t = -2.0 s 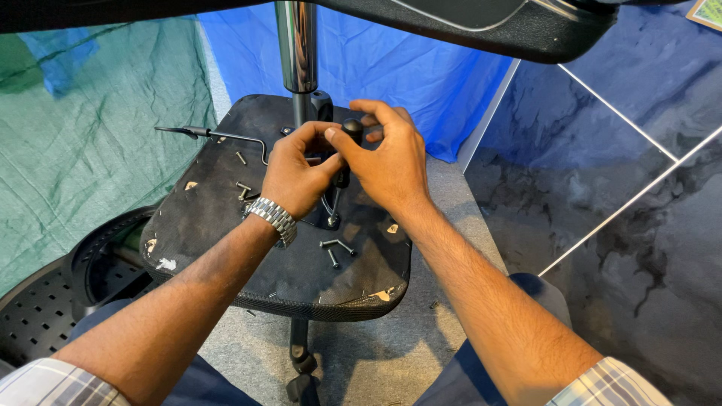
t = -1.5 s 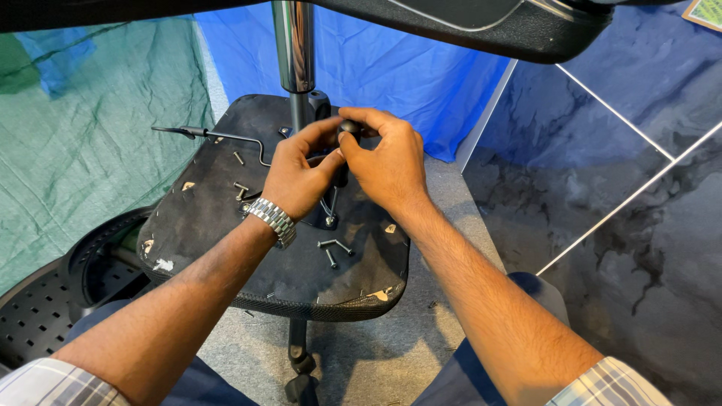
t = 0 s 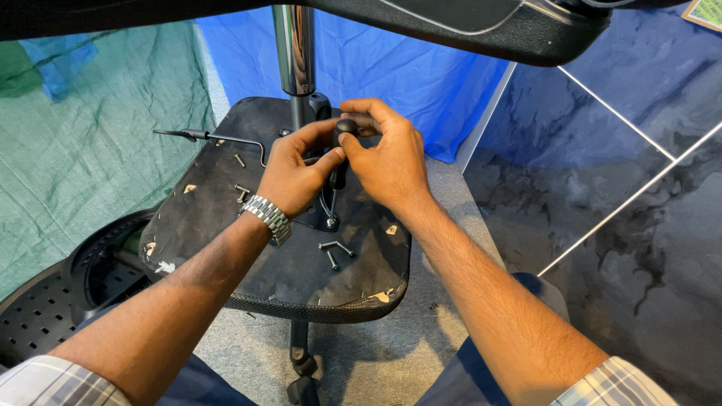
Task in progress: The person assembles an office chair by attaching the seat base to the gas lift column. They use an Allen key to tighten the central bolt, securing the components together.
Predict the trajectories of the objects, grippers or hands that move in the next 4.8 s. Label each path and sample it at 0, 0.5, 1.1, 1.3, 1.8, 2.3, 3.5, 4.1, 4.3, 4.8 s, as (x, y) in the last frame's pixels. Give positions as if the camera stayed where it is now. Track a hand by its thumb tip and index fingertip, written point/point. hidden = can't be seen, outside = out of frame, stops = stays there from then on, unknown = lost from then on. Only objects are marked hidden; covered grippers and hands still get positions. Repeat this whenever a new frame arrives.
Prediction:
right hand: (343, 134)/(345, 106) (341, 132)/(349, 115) (336, 132)/(352, 119) (343, 133)/(349, 111) (338, 130)/(354, 117) (338, 136)/(345, 106) (338, 134)/(345, 116) stops

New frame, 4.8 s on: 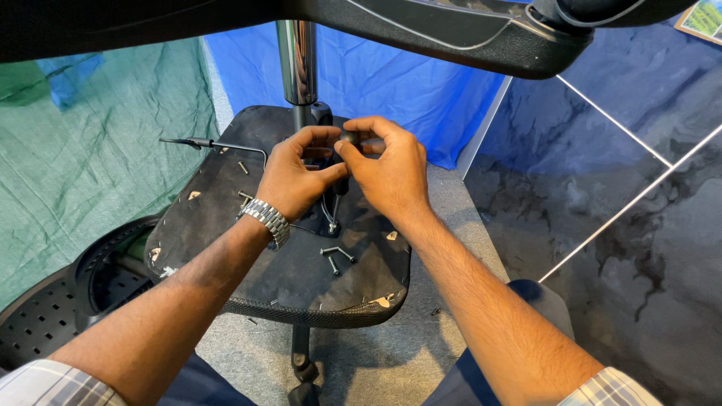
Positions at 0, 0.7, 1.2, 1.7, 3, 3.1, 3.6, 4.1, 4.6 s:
black-handled screwdriver: (342, 177) (342, 179) (340, 180) (344, 177) (359, 179) (359, 179) (357, 181) (353, 180) (344, 181)
office chair seat with gas lift and base: (282, 218) (282, 218) (282, 218) (282, 218) (282, 218) (282, 218) (282, 218) (282, 218) (306, 213)
short silver bolt: (332, 228) (332, 228) (332, 228) (332, 228) (337, 229) (336, 228) (329, 228) (313, 246) (313, 246)
left hand: (345, 167)/(337, 134) (349, 165)/(343, 145) (347, 168)/(347, 138) (347, 166)/(348, 149) (335, 234)/(336, 215) (333, 234)/(335, 213) (327, 232)/(326, 228) (292, 233)/(297, 221) (232, 225)/(190, 202)
right hand: (340, 143)/(348, 124) (334, 149)/(350, 123) (342, 152)/(345, 135) (340, 152)/(362, 115) (352, 155)/(364, 131) (353, 156)/(366, 132) (352, 157)/(364, 133) (348, 158)/(359, 134) (340, 155)/(350, 131)

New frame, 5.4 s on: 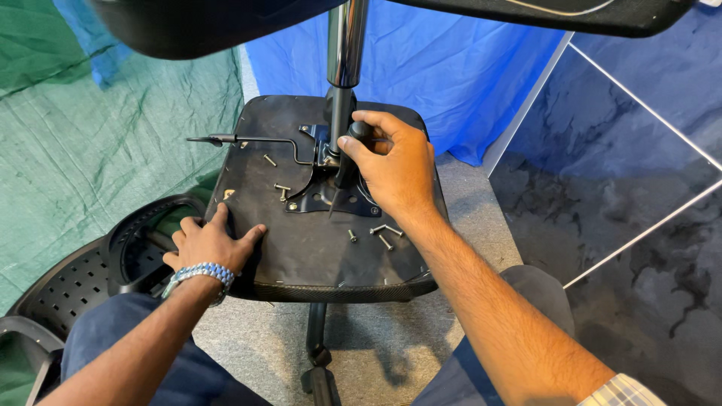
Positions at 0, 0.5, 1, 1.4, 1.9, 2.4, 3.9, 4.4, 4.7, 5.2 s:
office chair seat with gas lift and base: (328, 200) (337, 201) (336, 203) (330, 205) (326, 215) stops
left hand: (263, 231)/(224, 206) (286, 255)/(244, 229) (307, 276)/(267, 248) (324, 285)/(286, 254) (339, 201)/(335, 167) (355, 175)/(345, 158) (347, 165)/(344, 142) (347, 162)/(326, 151) (345, 161)/(337, 132) (341, 151)/(343, 129)
right hand: (343, 141)/(354, 115) (345, 145)/(357, 122) (347, 146)/(361, 121) (351, 138)/(368, 116) (349, 139)/(367, 124) (338, 146)/(363, 136) (338, 146)/(352, 122) (330, 144)/(367, 132) (333, 139)/(355, 135) (334, 144)/(367, 109)

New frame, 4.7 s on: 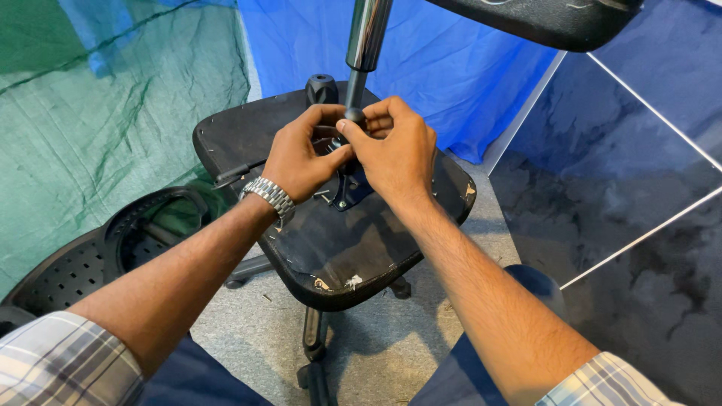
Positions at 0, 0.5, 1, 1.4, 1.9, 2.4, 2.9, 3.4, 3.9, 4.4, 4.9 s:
left hand: (353, 144)/(346, 115) (349, 135)/(350, 114) (352, 143)/(347, 101) (351, 138)/(353, 114) (350, 133)/(345, 92) (354, 138)/(354, 119) (356, 148)/(356, 130) (360, 149)/(356, 109) (365, 155)/(348, 138) (356, 143)/(353, 126) (360, 146)/(359, 120)
right hand: (342, 121)/(363, 118) (342, 126)/(375, 93) (342, 125)/(361, 112) (342, 123)/(360, 95) (347, 120)/(361, 107) (346, 127)/(360, 108) (358, 127)/(355, 108) (353, 125)/(360, 112) (345, 126)/(367, 113) (345, 128)/(380, 86) (358, 127)/(367, 106)

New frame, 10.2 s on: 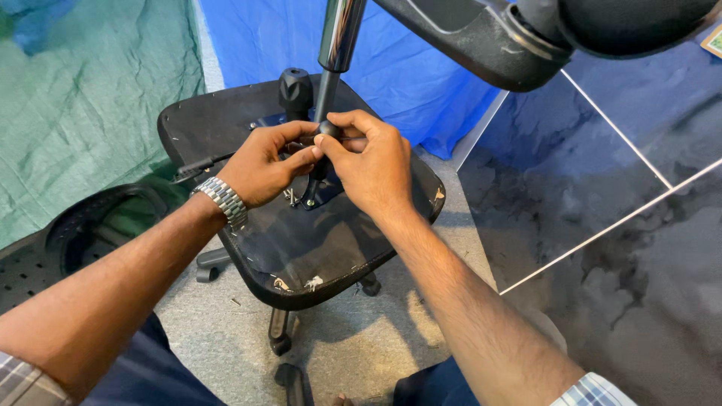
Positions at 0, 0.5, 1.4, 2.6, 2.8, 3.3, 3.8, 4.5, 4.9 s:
left hand: (320, 150)/(328, 135) (320, 150)/(327, 134) (322, 150)/(329, 135) (322, 155)/(325, 130) (321, 152)/(324, 126) (317, 154)/(320, 131) (318, 152)/(322, 131) (317, 153)/(320, 129) (314, 153)/(313, 129)
right hand: (322, 138)/(333, 118) (321, 141)/(330, 121) (322, 144)/(330, 121) (315, 140)/(319, 109) (317, 140)/(319, 109) (315, 143)/(316, 111) stops

